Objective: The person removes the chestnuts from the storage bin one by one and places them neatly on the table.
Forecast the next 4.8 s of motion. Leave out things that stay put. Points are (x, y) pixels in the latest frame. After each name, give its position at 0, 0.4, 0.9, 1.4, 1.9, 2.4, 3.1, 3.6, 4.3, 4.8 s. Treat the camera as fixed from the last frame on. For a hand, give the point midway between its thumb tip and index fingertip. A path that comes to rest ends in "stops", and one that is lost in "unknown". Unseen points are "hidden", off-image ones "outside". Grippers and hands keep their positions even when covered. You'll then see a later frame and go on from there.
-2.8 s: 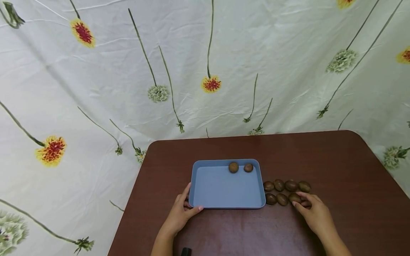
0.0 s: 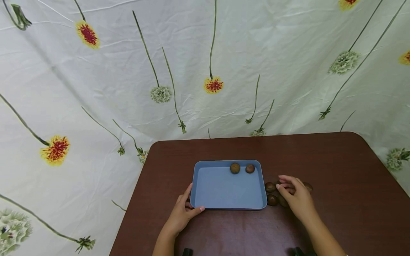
right hand: (269, 180) (262, 176) (252, 171) (247, 169) (242, 168) (241, 169) (241, 172) (241, 172) (242, 168) (245, 170)

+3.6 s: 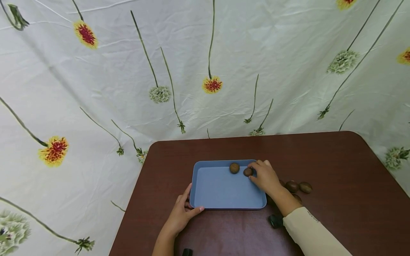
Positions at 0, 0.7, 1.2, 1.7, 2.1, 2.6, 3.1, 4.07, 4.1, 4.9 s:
small reddish-brown chestnut: (248, 172) (249, 167) (252, 169) (257, 173) (264, 176) (283, 183) (299, 189) (309, 201) (309, 201) (308, 197)
right hand: (240, 172) (242, 168) (244, 169) (249, 172) (257, 176) (275, 182) (290, 189) (301, 199) stops

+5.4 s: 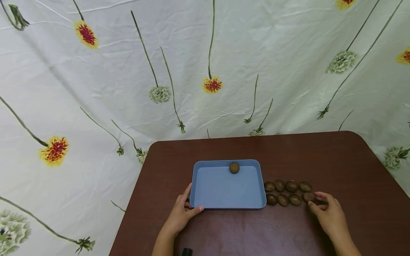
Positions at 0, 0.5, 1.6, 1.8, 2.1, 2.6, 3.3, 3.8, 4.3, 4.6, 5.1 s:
right hand: (304, 196) (304, 191) (267, 185) (261, 183) (252, 181) (240, 178) (230, 171) (226, 168) (225, 169) (225, 171) (226, 168)

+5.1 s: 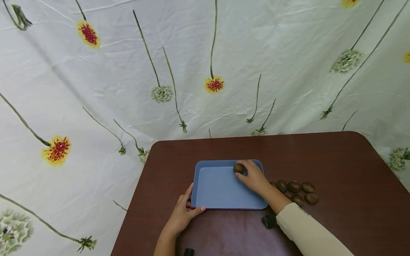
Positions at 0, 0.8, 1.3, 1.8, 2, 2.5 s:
round brown chestnut: (239, 168) (249, 169) (263, 175) (289, 181) (303, 183) (323, 191)
right hand: (228, 168) (237, 168) (252, 173) (280, 176) (293, 179) (313, 187)

